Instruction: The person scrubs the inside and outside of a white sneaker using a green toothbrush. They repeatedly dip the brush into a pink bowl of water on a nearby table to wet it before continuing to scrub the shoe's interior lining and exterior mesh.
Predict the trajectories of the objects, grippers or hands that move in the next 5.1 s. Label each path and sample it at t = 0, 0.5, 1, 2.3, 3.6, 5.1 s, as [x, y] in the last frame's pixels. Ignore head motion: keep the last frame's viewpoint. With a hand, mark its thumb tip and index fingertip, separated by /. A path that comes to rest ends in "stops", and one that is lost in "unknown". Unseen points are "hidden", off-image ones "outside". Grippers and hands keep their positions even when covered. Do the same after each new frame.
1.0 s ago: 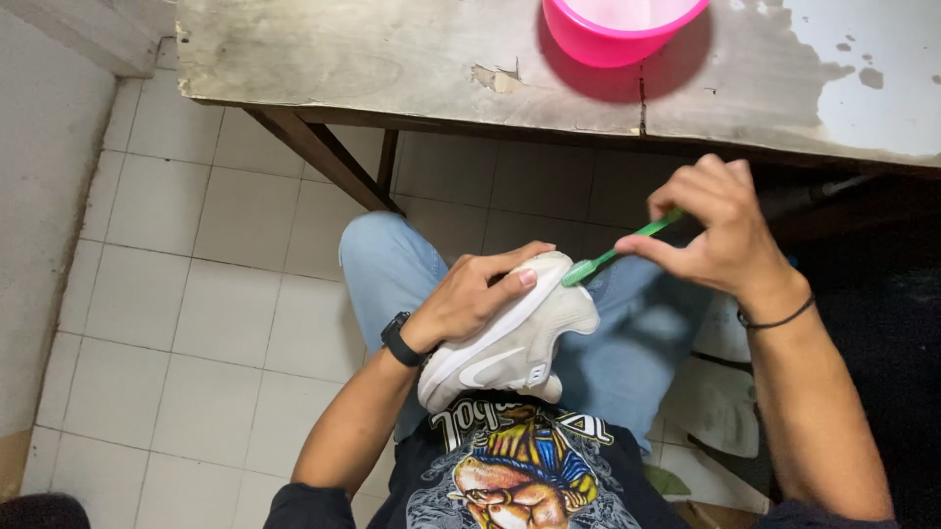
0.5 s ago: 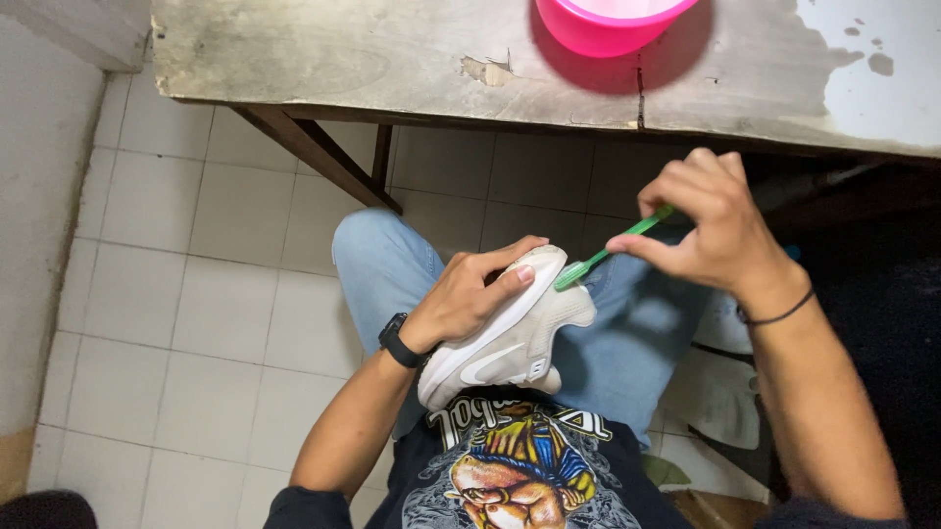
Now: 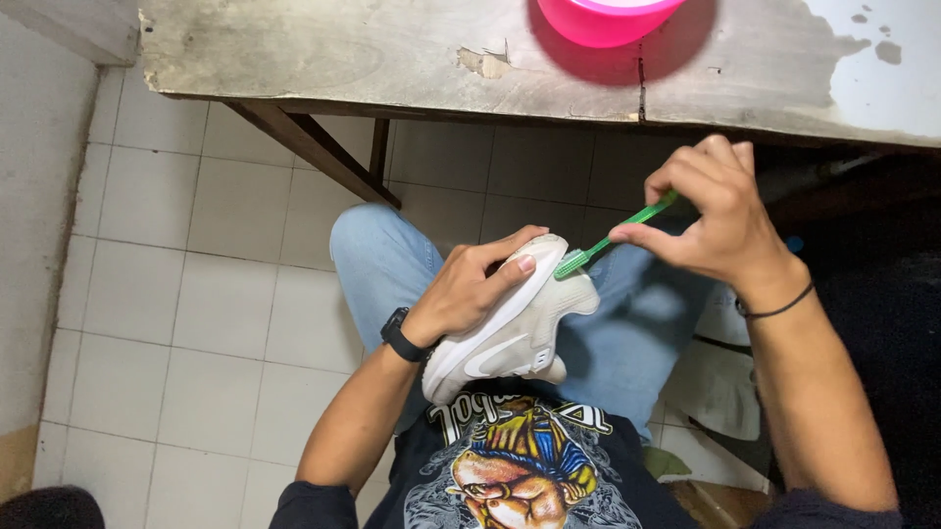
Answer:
white sneaker: [509, 320] [508, 318] [513, 318] [510, 327] [492, 293] [479, 298]
green toothbrush: [617, 235] [606, 245] [600, 261] [566, 317] [713, 162] [728, 38]
left hand: [529, 260]/[546, 229] [526, 255]/[541, 228] [534, 255]/[543, 229] [536, 265]/[537, 234] [491, 220]/[510, 186] [426, 193]/[478, 186]
right hand: [609, 241]/[660, 209] [595, 250]/[649, 218] [583, 266]/[634, 226] [554, 303]/[591, 264] [705, 152]/[780, 149] [513, 298]/[505, 281]

